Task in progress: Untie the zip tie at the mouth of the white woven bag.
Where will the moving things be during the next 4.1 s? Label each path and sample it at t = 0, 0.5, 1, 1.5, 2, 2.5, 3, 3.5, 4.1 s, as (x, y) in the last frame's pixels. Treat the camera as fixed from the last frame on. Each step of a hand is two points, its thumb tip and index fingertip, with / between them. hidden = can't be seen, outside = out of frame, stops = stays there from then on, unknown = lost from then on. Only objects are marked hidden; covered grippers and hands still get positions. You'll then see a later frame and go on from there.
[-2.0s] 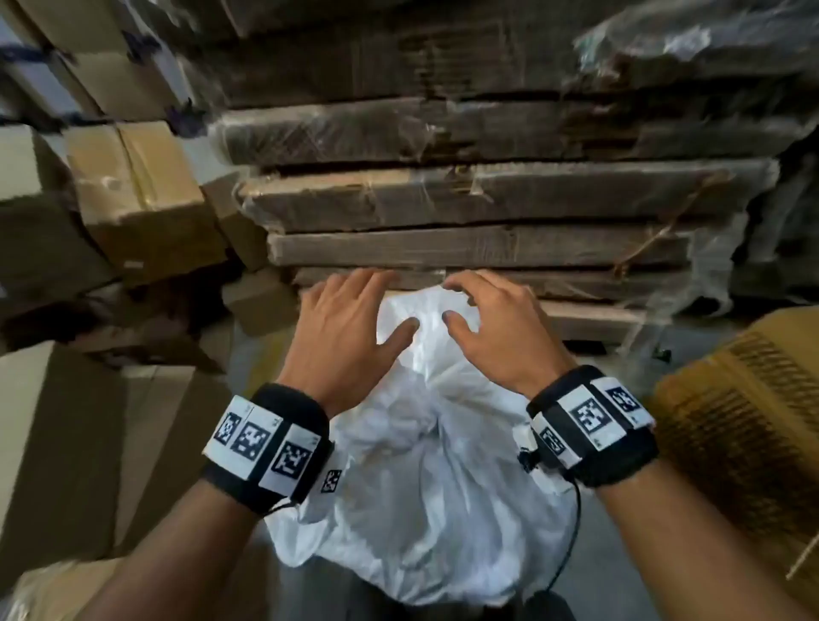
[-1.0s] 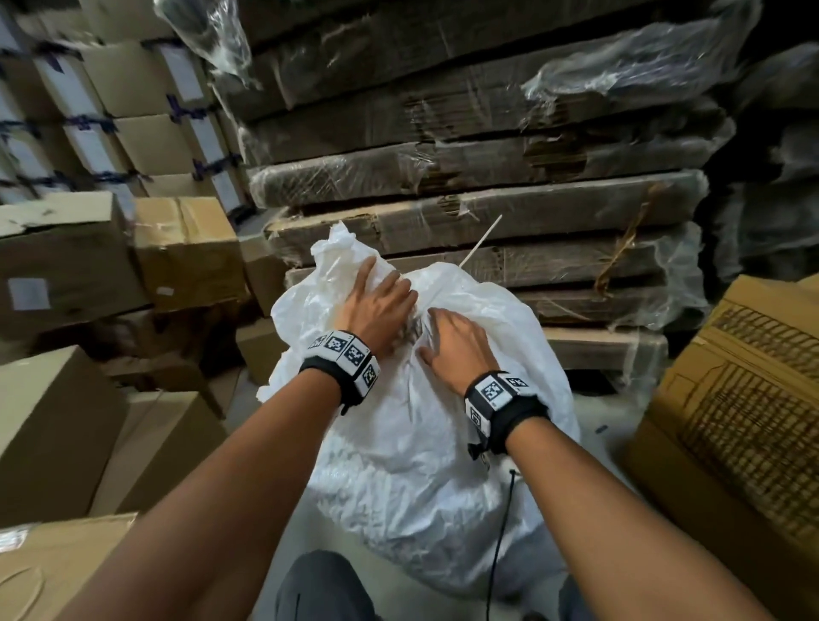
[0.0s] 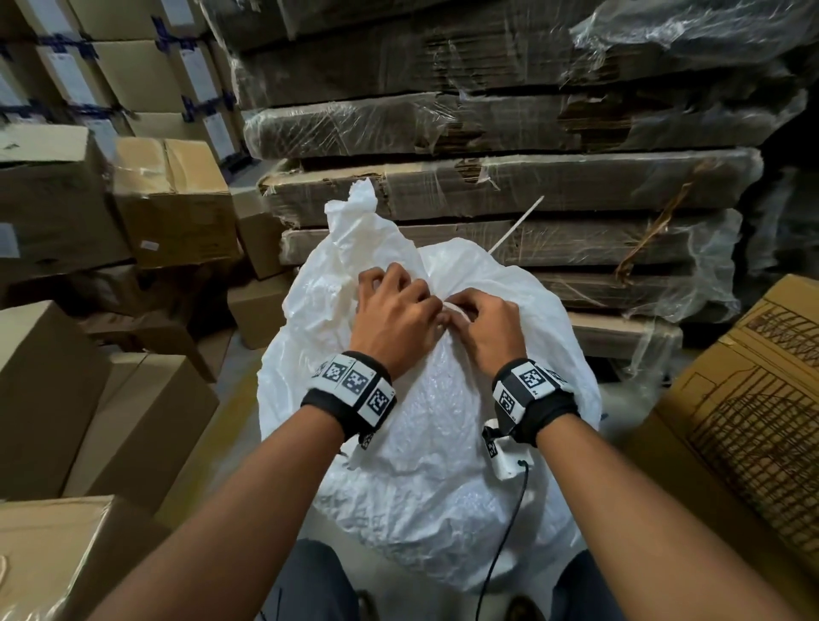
white zip tie: (490, 251) (490, 250) (450, 298) (439, 306) (441, 315) (449, 314) (454, 299) (456, 280) (491, 207)
left hand: (446, 316)/(428, 315) (435, 307)/(419, 313) (423, 329)/(412, 319) (425, 316)/(421, 318) (449, 320)/(424, 331) (422, 334)/(421, 340) (442, 307)/(444, 327) (436, 302)/(443, 321) (468, 326)/(469, 308)
right hand: (438, 305)/(444, 304) (442, 310)/(438, 303) (449, 298)/(444, 289) (443, 302)/(431, 293) (444, 307)/(433, 291) (443, 295)/(437, 285) (443, 291)/(454, 283) (449, 278)/(449, 280) (534, 167)/(531, 170)

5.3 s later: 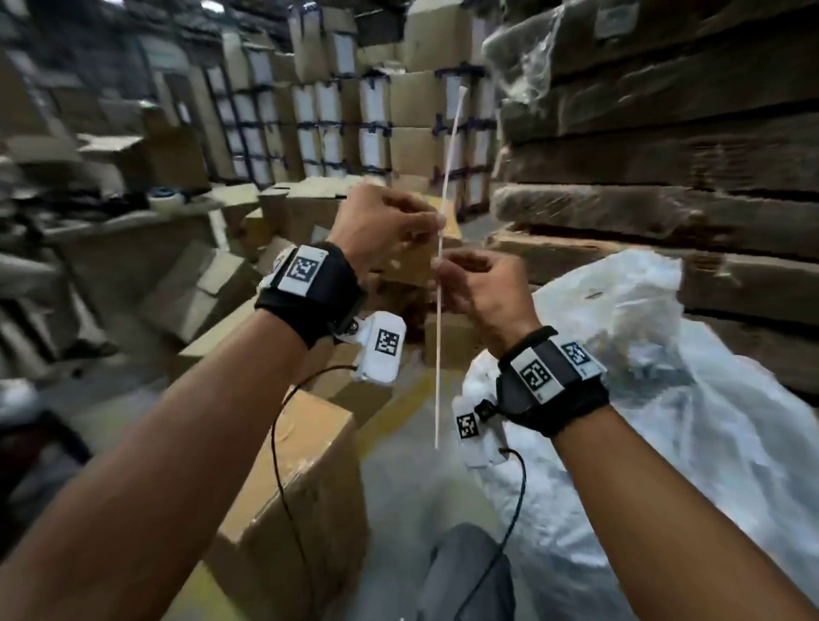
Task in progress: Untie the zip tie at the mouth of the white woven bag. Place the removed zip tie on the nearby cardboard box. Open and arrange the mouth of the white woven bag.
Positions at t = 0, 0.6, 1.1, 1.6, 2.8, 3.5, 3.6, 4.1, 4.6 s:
white woven bag: (653, 442) (653, 442) (653, 442) (653, 442) (665, 457) (673, 452) (667, 453) (685, 452) (726, 454)
white zip tie: (440, 262) (270, 438) (281, 444) (310, 408) stops
left hand: (443, 220)/(435, 222) (272, 416)/(272, 415) (261, 424)/(266, 419) (390, 365)/(395, 362) (693, 273)/(634, 293) (668, 349)/(724, 376) (655, 352)/(697, 378) (691, 345)/(641, 390) (735, 313)/(686, 267)
right hand: (432, 264)/(435, 262) (269, 440)/(279, 432) (284, 433)/(287, 433) (409, 361)/(402, 360) (730, 333)/(748, 318) (719, 292)/(712, 267) (690, 323)/(686, 288) outside (798, 290)/(809, 271)

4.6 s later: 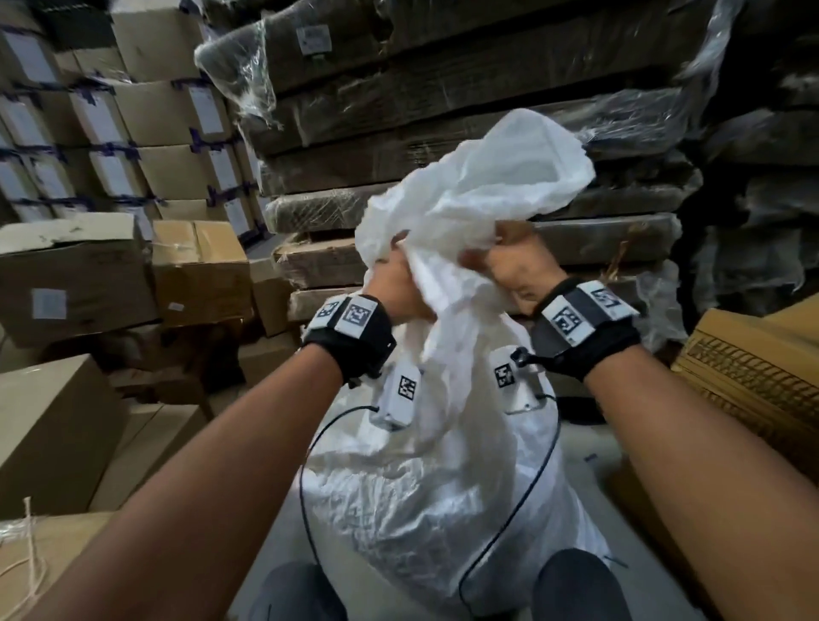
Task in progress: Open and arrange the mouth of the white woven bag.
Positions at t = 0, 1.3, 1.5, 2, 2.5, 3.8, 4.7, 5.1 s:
white woven bag: (454, 391) (441, 374) (444, 387) (435, 382) (435, 382) (426, 362) (442, 378) (439, 370)
left hand: (430, 280)/(396, 252) (337, 272)/(361, 287) (359, 380)/(370, 365) (254, 307)/(279, 313) (324, 267)/(325, 336) (272, 307)/(309, 294) (340, 307)/(331, 312) (300, 265)/(311, 296)
right hand: (452, 255)/(456, 238) (541, 194)/(505, 211) (526, 182)/(491, 222) (546, 291)/(510, 249) (568, 241)/(561, 235) (442, 305)/(432, 300) (526, 318)/(489, 317) (481, 253)/(552, 216)

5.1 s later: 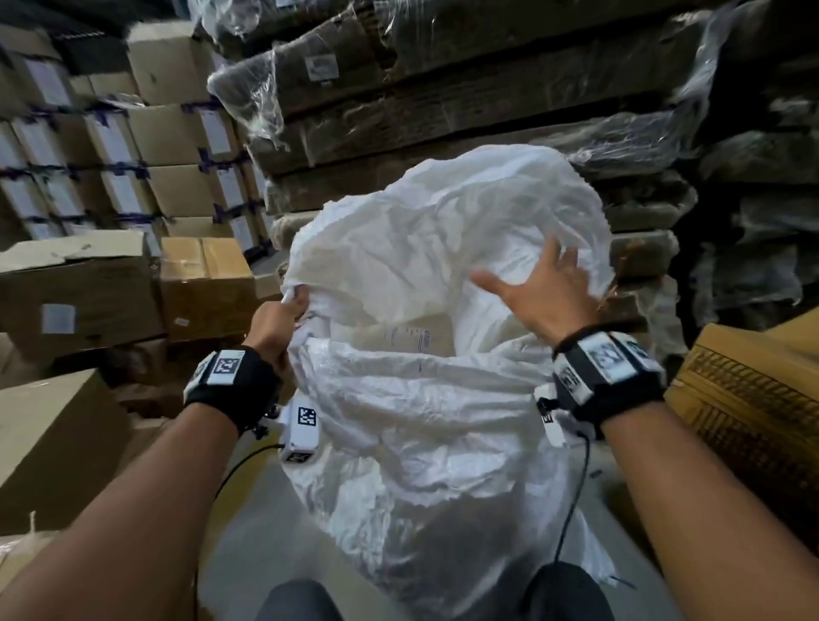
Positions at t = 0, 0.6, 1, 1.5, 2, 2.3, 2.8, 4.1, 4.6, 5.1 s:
white woven bag: (442, 384) (415, 393) (417, 386) (404, 410) (407, 383) (419, 393) (408, 412) (421, 405) (429, 399) (422, 394)
left hand: (307, 282)/(318, 311) (273, 318)/(254, 302) (377, 250)/(352, 269) (406, 234)/(403, 258) (371, 320)/(332, 236) (321, 304)/(306, 297) (341, 288)/(340, 291) (306, 293)/(298, 319) (334, 409)/(339, 408) (318, 380)/(326, 373)
right hand: (482, 270)/(549, 234) (536, 292)/(523, 312) (546, 251)/(525, 271) (465, 307)/(438, 257) (529, 284)/(529, 287) (539, 285)/(541, 280) (408, 287)/(425, 261) (525, 311)/(518, 318) (527, 269)/(513, 284) (493, 381)/(491, 366)

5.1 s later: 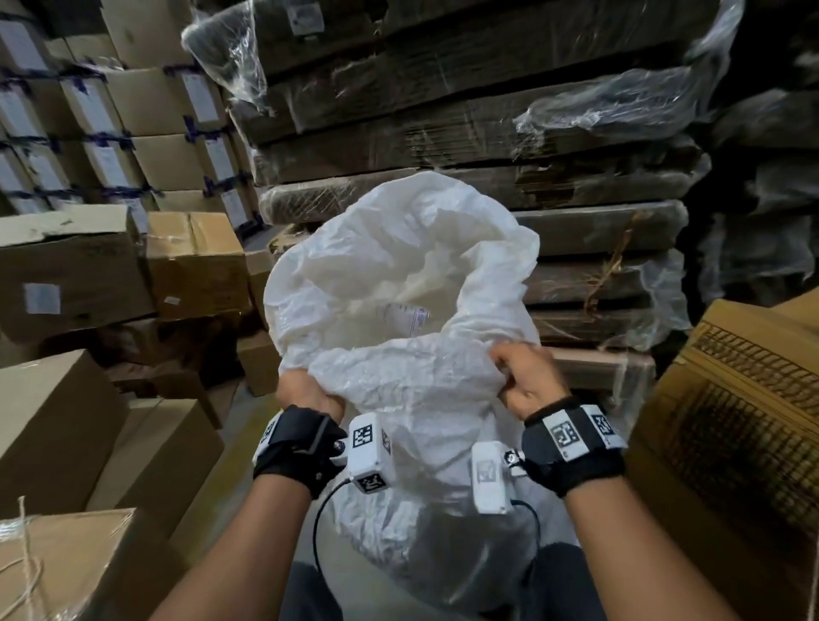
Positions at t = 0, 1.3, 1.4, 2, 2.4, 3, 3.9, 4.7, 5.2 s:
white woven bag: (416, 378) (414, 377) (419, 374) (425, 368) (416, 373) (416, 395) (416, 398) (416, 382) (433, 415)
left hand: (306, 364)/(315, 356) (355, 396)/(353, 383) (326, 390)/(347, 389) (335, 407)/(352, 386) (301, 326)/(246, 335) (275, 341)/(295, 348) (373, 275)/(360, 285) (361, 277)/(329, 259) (325, 330)/(318, 350)
right hand: (490, 364)/(488, 348) (467, 405)/(472, 388) (480, 399)/(486, 384) (519, 379)/(507, 371) (493, 312)/(571, 283) (552, 372)/(541, 377) (446, 273)/(446, 276) (449, 260)/(492, 253) (475, 297)/(485, 310)

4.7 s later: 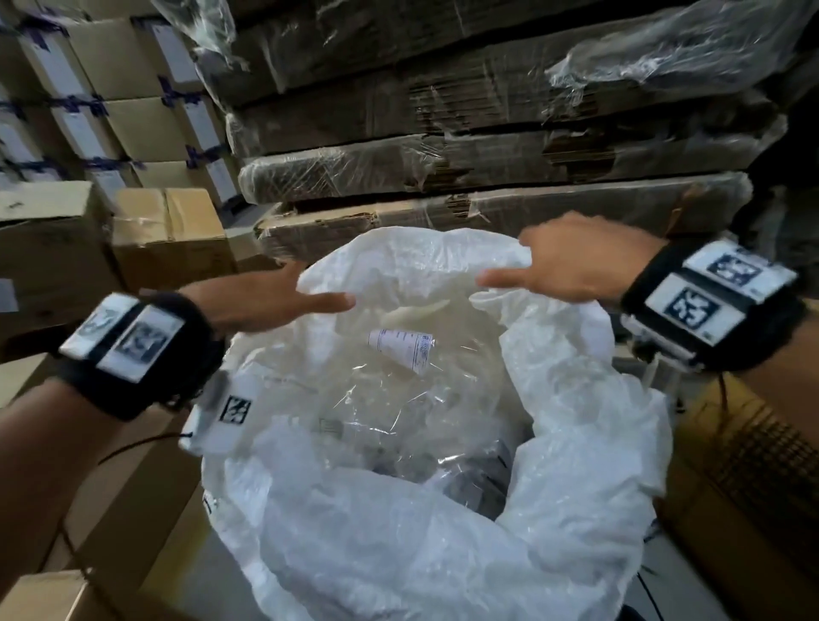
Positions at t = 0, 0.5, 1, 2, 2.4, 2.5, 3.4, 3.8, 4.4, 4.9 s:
white woven bag: (435, 435) (455, 468) (441, 464) (428, 453) (431, 483) (432, 477) (440, 473) (438, 463) (431, 460) (437, 455)
left hand: (357, 295)/(315, 263) (313, 354)/(305, 377) (291, 330)/(295, 353) (293, 406)/(324, 417) (323, 445)/(311, 513) (354, 441)/(352, 490) (286, 427)/(258, 447) (318, 450)/(320, 441) (276, 385)/(231, 379) (284, 386)/(286, 392)
right hand: (480, 271)/(535, 255) (509, 313)/(521, 328) (539, 308)/(563, 342) (568, 358)/(572, 388) (549, 464)/(592, 450) (506, 444)/(583, 438) (612, 466)/(636, 437) (519, 444)/(553, 416) (580, 374)/(612, 361) (579, 354)/(577, 363)

